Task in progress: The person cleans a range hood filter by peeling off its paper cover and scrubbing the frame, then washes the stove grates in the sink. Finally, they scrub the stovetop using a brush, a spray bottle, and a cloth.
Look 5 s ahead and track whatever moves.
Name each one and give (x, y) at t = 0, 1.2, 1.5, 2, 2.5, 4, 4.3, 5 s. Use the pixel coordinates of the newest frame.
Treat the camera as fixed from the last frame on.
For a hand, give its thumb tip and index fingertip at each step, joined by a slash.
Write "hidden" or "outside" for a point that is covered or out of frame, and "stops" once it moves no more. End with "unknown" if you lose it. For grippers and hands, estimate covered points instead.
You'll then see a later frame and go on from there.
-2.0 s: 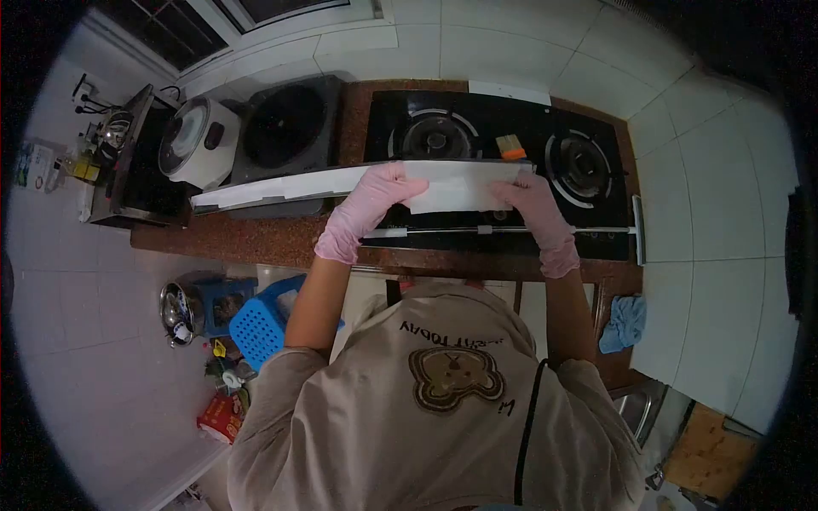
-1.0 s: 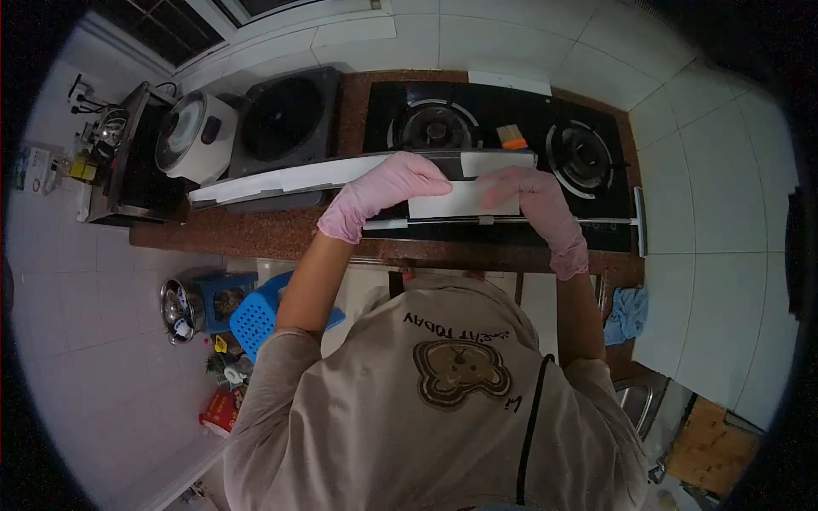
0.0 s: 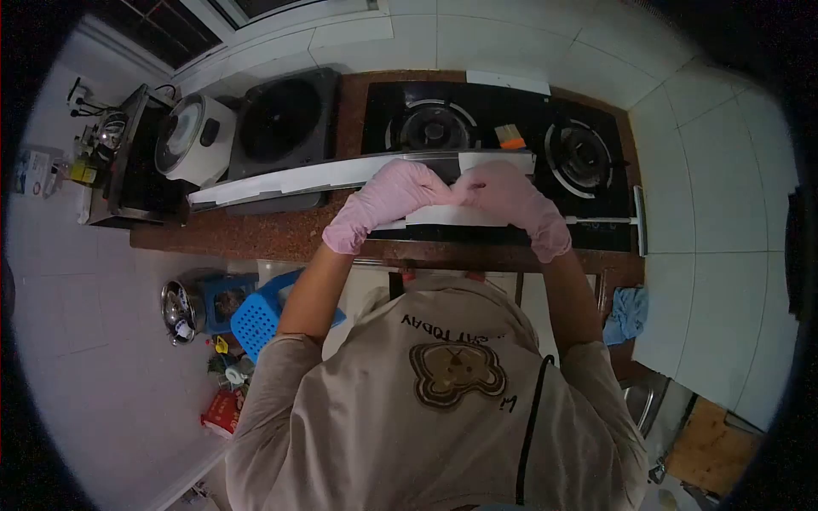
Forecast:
white paper sheet: (456, 212) (436, 166) stops
left hand: (442, 200)/(442, 199) (402, 167)/(397, 166) (409, 175)/(401, 156) (427, 196)/(418, 159) (424, 193)/(420, 161) (419, 194)/(419, 160) (387, 197)/(382, 171) (205, 215)/(213, 213)
right hand: (464, 197)/(464, 191) (470, 160)/(474, 157) (468, 158)/(471, 156) (466, 159)/(470, 154) (440, 189)/(446, 157) (530, 161)/(529, 153) (496, 182)/(486, 182) (528, 171)/(517, 167)

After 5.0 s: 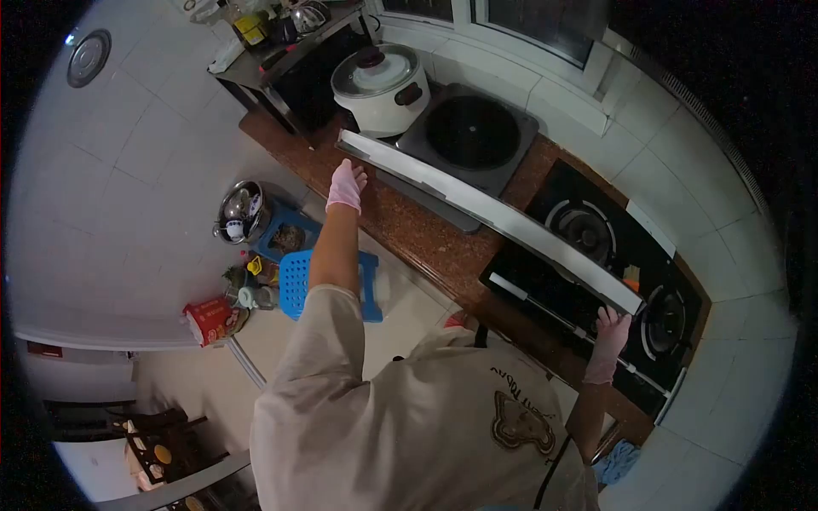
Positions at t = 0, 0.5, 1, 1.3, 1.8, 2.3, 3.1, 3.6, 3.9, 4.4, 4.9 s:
long metal range hood tray with white lining: (496, 215) (494, 214) (493, 212) (493, 219) (507, 227) (624, 218) (707, 197) (706, 184) (708, 180) (691, 157) (693, 144)
white paper sheet: (562, 253) (563, 255) (564, 257) (557, 260) (582, 264) (679, 268) hidden hidden hidden hidden hidden
left hand: (346, 157)/(352, 160) (383, 148)/(385, 147) (363, 146)/(369, 146) (342, 146)/(355, 143) (298, 148)/(321, 135) (380, 95)/(404, 82) (548, 58)/(554, 54) (553, 48)/(561, 45) (572, 54)/(575, 49) (566, 45)/(577, 43) (573, 34)/(589, 41)
right hand: (630, 313)/(621, 303) (630, 315)/(622, 304) (631, 315)/(623, 305) (628, 315)/(621, 306) (648, 310)/(642, 304) (728, 326)/(723, 319) (771, 301)/(766, 295) (767, 289)/(762, 287) (769, 294)/(766, 288) (761, 294)/(767, 284) (765, 291)/(763, 278)

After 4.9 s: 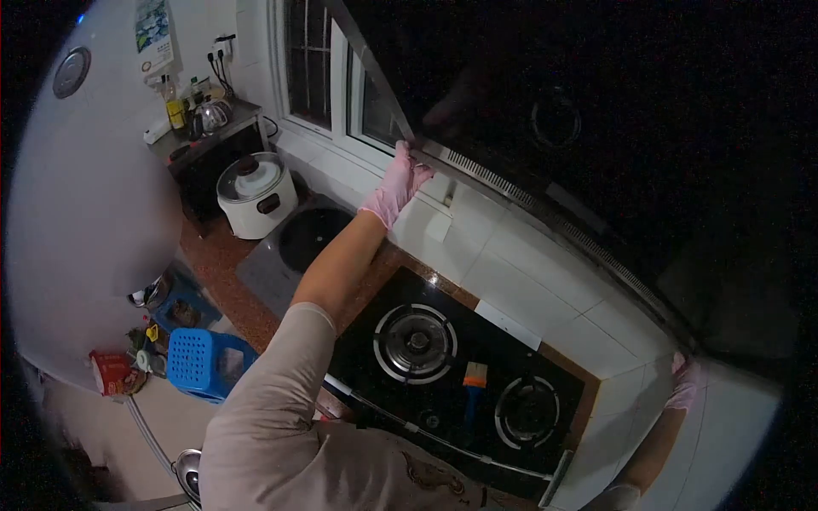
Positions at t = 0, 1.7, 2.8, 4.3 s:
long metal range hood tray with white lining: (556, 230) (565, 229) (472, 177) hidden
long-handled squeegee: (440, 439) (440, 439) (440, 439) (330, 429)
left hand: (403, 138)/(426, 143) (476, 184)/(484, 183) (290, 354)/(294, 343) (222, 450)/(215, 437)
right hand: (683, 354)/(679, 342) (556, 497)/(559, 487) (457, 427)/(462, 422) (305, 434)/(299, 422)

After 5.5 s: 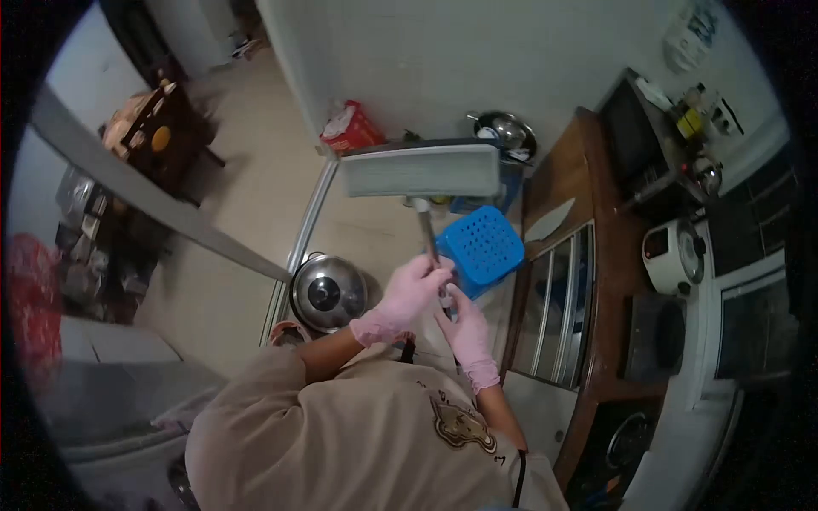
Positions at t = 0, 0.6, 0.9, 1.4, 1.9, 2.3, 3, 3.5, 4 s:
long-handled squeegee: (431, 243) (415, 241) (430, 192) (384, 135) (386, 136) (390, 133) (370, 185) hidden hidden
left hand: (446, 271)/(448, 267) (375, 180)/(384, 186) (337, 200)/(342, 204) (286, 327)/(293, 333) (387, 340)/(385, 342) (361, 283)/(370, 285) (465, 271)/(467, 275) (506, 276)/(508, 278) (504, 286)/(505, 285)
right hand: (444, 307)/(455, 295) (493, 292)/(493, 279) (467, 174)/(463, 165) (374, 106)/(377, 107) (370, 106)/(373, 107) (378, 95)/(381, 97) (345, 184)/(347, 184) (317, 232)/(315, 229) (321, 319)/(321, 317)

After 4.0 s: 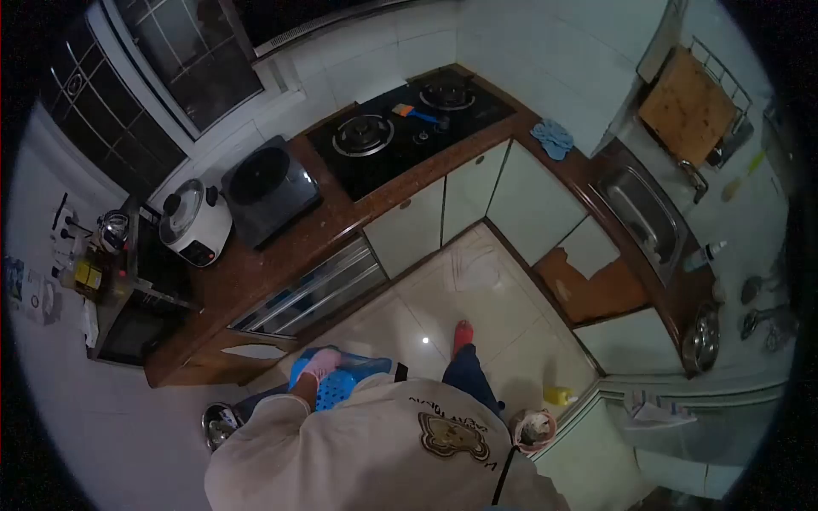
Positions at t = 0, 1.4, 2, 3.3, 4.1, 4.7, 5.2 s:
small white rectangular plate: (381, 88) (381, 88) (378, 96) (580, 175) (620, 222) stops
left hand: (339, 363)/(337, 362) (347, 93)/(350, 98) (356, 99)/(356, 100) (565, 141)/(567, 151) (599, 224)/(599, 221) (505, 122)/(507, 128) (372, 127)/(371, 139)
right hand: (500, 450)/(498, 451) (434, 66)/(430, 69) (401, 86)/(403, 86) (615, 187)/(613, 188) (646, 242)/(642, 246) (592, 165)/(588, 165) (503, 132)/(498, 134)

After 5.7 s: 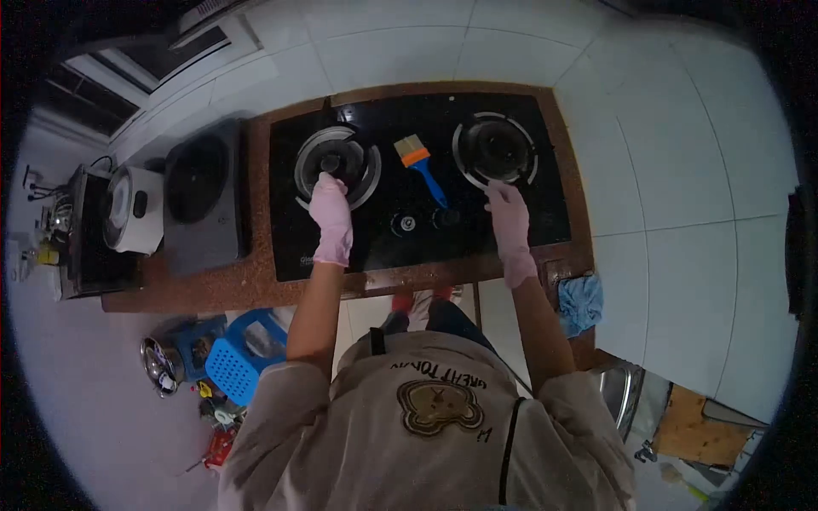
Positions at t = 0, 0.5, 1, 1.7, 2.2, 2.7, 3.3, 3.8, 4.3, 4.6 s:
black round stove grate: (332, 147) (306, 202) (285, 200) (550, 374) (588, 423) (587, 409) (575, 389) (569, 380) (571, 372) (571, 372)
black round stove grate: (496, 149) (496, 147) (533, 141) (562, 443) (575, 427) (575, 413) stops
dark scouring pad: (581, 423) (581, 423) (581, 423) (581, 423) hidden hidden (585, 420) (593, 432) (596, 435) (594, 426)
left hand: (325, 176)/(341, 188) (291, 227)/(309, 246) (289, 242)/(297, 259) (540, 379)/(516, 386) (593, 427)/(580, 431) (585, 421)/(571, 422) (576, 391)/(567, 391) (567, 390)/(560, 385) (591, 434)/(588, 427) (602, 422)/(595, 413)
right hand: (489, 189)/(489, 184) (458, 164)/(469, 157) (495, 179)/(498, 172) (546, 446)/(541, 444) (567, 435)/(563, 436) (561, 427)/(559, 425) (583, 429)/(586, 424) (590, 432)/(593, 431) (589, 450)/(591, 448) (605, 484)/(612, 495)

